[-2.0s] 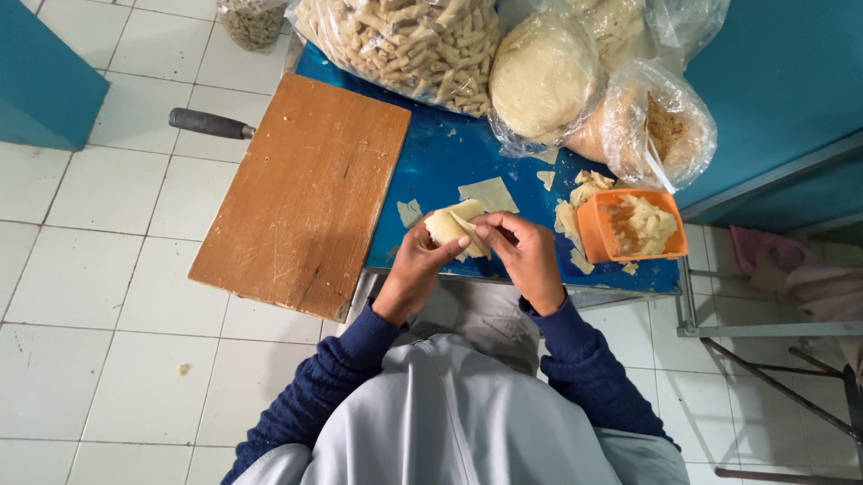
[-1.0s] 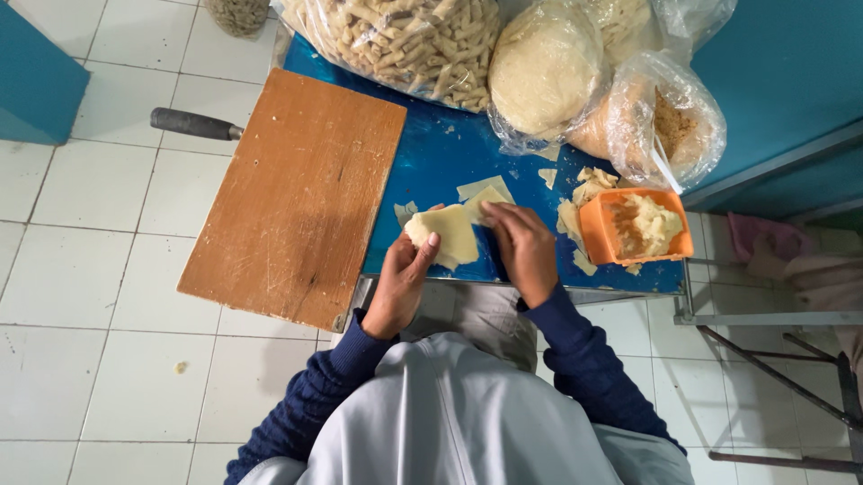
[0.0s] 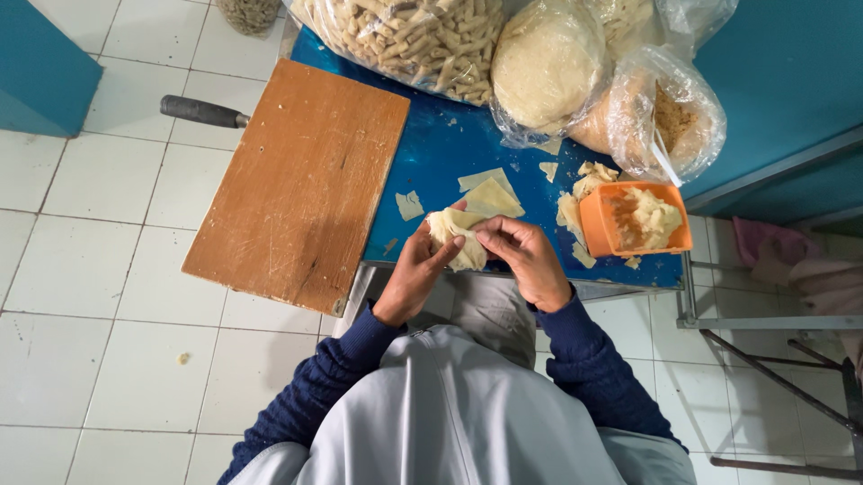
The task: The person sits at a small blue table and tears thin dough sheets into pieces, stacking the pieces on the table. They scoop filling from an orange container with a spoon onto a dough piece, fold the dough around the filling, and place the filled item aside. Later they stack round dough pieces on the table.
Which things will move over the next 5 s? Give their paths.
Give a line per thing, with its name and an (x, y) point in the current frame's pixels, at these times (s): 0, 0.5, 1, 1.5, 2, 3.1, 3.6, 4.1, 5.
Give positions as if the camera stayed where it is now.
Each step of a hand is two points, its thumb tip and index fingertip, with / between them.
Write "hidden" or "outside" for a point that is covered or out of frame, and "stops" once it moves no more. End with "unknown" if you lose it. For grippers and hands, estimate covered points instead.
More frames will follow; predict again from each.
stack of thin dough sheets: (456, 237) (453, 235) (452, 234) (452, 236) (442, 247) (447, 233) (444, 234) (446, 257) (453, 278)
thin triangular dough sheet: hidden hidden hidden hidden (531, 188) hidden hidden hidden (487, 196)
thin triangular dough sheet: hidden hidden hidden hidden hidden (485, 218) (508, 192) (517, 194) (487, 208)
left hand: (463, 238)/(463, 203) (465, 239)/(464, 204) (469, 244)/(463, 202) (465, 249)/(464, 206) (447, 254)/(444, 225) (460, 241)/(446, 208) (452, 245)/(448, 204) (445, 269)/(449, 218) (448, 291)/(456, 232)
right hand: (483, 234)/(475, 237) (480, 238)/(472, 233) (480, 242)/(473, 230) (482, 252)/(478, 233) (536, 194)/(533, 191) (500, 217)/(497, 214) (524, 190)/(521, 193) (526, 189)/(525, 189) (462, 250)/(473, 217)

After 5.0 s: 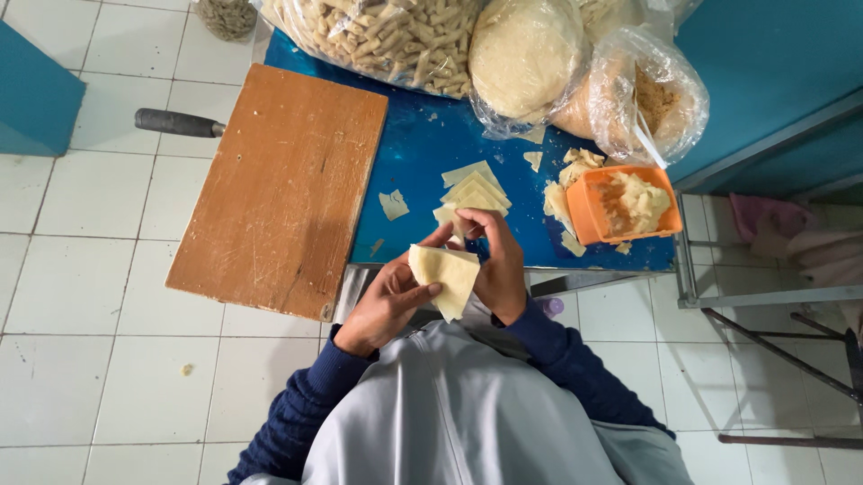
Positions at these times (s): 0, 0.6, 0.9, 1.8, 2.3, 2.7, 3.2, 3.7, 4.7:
stack of thin dough sheets: (444, 275) (419, 259) (416, 258) (434, 247) (425, 251) (313, 221) (310, 227) (298, 230) (298, 230)
thin triangular dough sheet: hidden (498, 182) (467, 215) stops
thin triangular dough sheet: hidden hidden hidden (449, 239) (460, 237) (468, 222) (476, 237) stops
left hand: (440, 288)/(445, 228) (422, 270)/(422, 228) (421, 268)/(420, 228) (445, 252)/(442, 215) (436, 249)/(433, 217) (318, 218)/(283, 184) (294, 228)/(275, 199) (364, 246)/(360, 207) (438, 270)/(442, 233)
right hand: (452, 246)/(461, 212) (505, 169)/(513, 176) (483, 215)/(475, 200) (457, 248)/(461, 242) (483, 234)/(484, 233) (498, 223)/(491, 214) (478, 263)/(477, 247) (573, 257)/(587, 226) (565, 246)/(590, 211)

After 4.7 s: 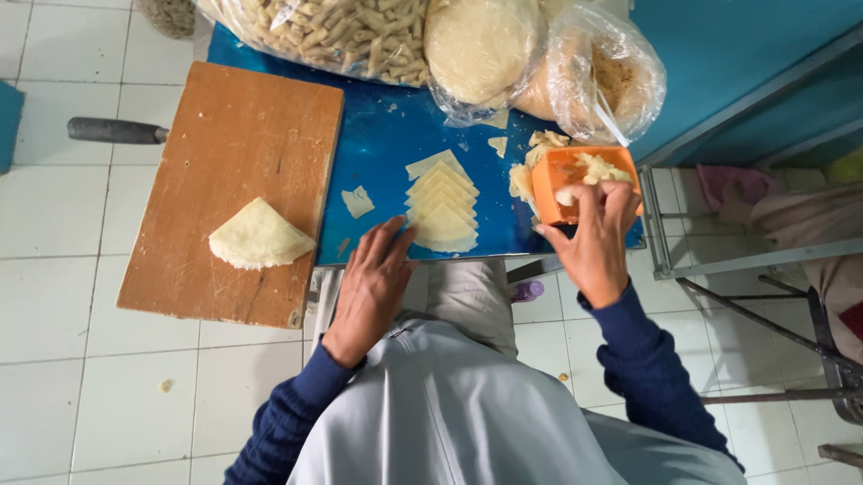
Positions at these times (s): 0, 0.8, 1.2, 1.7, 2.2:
left hand: (412, 264)/(412, 226) (436, 257)/(431, 216) (442, 246)/(429, 203) (448, 241)/(427, 191) (451, 233)/(433, 198)
right hand: (538, 229)/(560, 193) (500, 219)/(468, 192) (485, 229)/(442, 205) (493, 196)/(457, 166) (480, 195)/(440, 166)

